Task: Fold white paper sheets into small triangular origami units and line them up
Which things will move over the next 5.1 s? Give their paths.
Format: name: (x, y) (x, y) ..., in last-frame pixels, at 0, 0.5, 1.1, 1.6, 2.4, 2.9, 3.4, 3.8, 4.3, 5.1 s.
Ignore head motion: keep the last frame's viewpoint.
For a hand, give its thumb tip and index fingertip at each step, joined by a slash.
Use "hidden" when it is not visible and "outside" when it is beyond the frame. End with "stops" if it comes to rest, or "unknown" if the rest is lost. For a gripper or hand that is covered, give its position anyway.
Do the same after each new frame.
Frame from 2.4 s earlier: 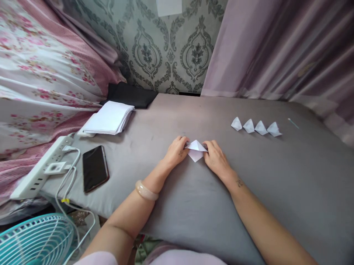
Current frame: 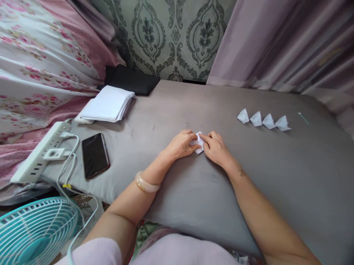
left hand: (200, 146)/(197, 142) (191, 140)/(198, 141) (193, 137)/(192, 138) (192, 136)/(192, 136) (194, 146)/(195, 148) (199, 145)/(197, 144) (192, 146)/(196, 147) (194, 149)/(195, 146) (195, 147)/(194, 145) (192, 137)/(189, 140)
right hand: (205, 141)/(198, 134) (200, 147)/(198, 135) (199, 147)/(199, 135) (198, 148)/(199, 135) (200, 148)/(200, 135) (205, 145)/(200, 139) (202, 147)/(202, 138) (205, 148)/(199, 145) (202, 153)/(198, 144) (209, 139)/(209, 143)

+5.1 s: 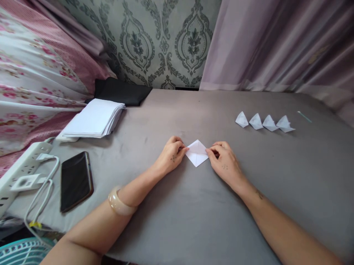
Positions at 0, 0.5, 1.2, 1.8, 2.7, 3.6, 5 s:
small folded white origami paper: (197, 153) (197, 153) (197, 153) (198, 153) (195, 153) (193, 153) (198, 142)
left hand: (188, 148)/(186, 152) (186, 148)/(184, 151) (187, 148)/(183, 150) (189, 150)/(200, 149) (186, 160)/(189, 160) (181, 154)/(184, 158) (193, 147)/(191, 147)
right hand: (208, 149)/(207, 153) (207, 149)/(209, 154) (207, 150)/(209, 155) (209, 152)/(213, 151) (200, 163)/(193, 152) (200, 159)/(195, 157) (200, 147)/(206, 136)

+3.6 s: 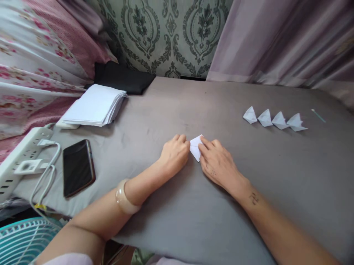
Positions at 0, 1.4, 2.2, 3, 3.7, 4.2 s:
small folded white origami paper: (196, 147) (202, 137) (199, 145) (200, 142) stops
left hand: (183, 148)/(187, 152) (197, 141)/(195, 142) (192, 149)/(193, 150) (189, 143)/(186, 146) (189, 145)/(187, 145) (189, 147)/(201, 142)
right hand: (203, 154)/(198, 152) (204, 143)/(211, 131) (207, 151)/(205, 150) (209, 145)/(211, 150) stops

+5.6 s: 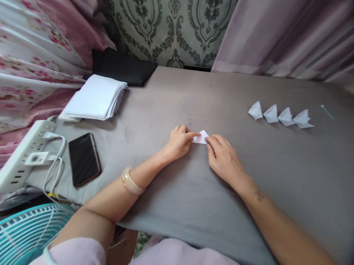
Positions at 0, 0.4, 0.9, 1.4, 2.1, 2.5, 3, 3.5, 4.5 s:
small folded white origami paper: (201, 138) (199, 138) (200, 138) (204, 138) (206, 139) (206, 139) (205, 138) (207, 144) (232, 141)
left hand: (191, 138)/(199, 136) (186, 132)/(187, 134) (191, 138)/(187, 137) (194, 143)/(205, 138) (192, 142)/(205, 139) (192, 143)/(205, 139) (203, 136)/(201, 132) (210, 141)/(200, 137) (230, 144)/(221, 140)
right hand: (209, 146)/(204, 139) (201, 151)/(198, 140) (206, 152)/(201, 138) (217, 148)/(207, 142) (224, 152)/(213, 150) (225, 151)/(211, 145) (221, 152)/(208, 146) (225, 148)/(224, 133) (244, 146)/(237, 138)

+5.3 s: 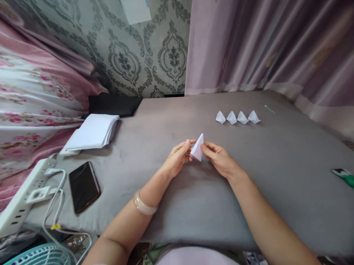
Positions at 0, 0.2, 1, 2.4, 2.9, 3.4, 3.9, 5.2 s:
small folded white origami paper: (197, 148) (197, 152) (195, 155) (197, 151) (198, 147) (197, 149) (189, 150) (188, 150)
left hand: (193, 143)/(198, 146) (197, 149)/(196, 155) (193, 157)/(191, 156) (194, 149)/(194, 147) (195, 150)/(193, 150) (198, 154)/(193, 156) (180, 148)/(184, 148) (185, 151)/(185, 153)
right hand: (200, 146)/(196, 148) (200, 150)/(196, 154) (202, 156)/(200, 159) (201, 145)/(198, 148) (200, 144)/(198, 144) (201, 142)/(198, 144) (187, 143)/(187, 147) (194, 151)/(191, 153)

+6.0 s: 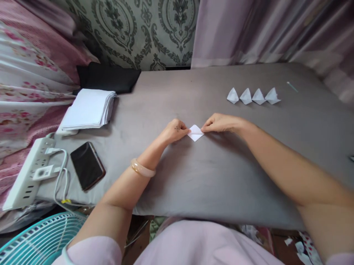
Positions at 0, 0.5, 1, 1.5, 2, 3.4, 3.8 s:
left hand: (190, 131)/(186, 137) (189, 128)/(186, 135) (186, 134)/(188, 135) (187, 131)/(186, 135) (186, 133)/(185, 132) (192, 138)/(195, 136) (193, 139)/(199, 134)

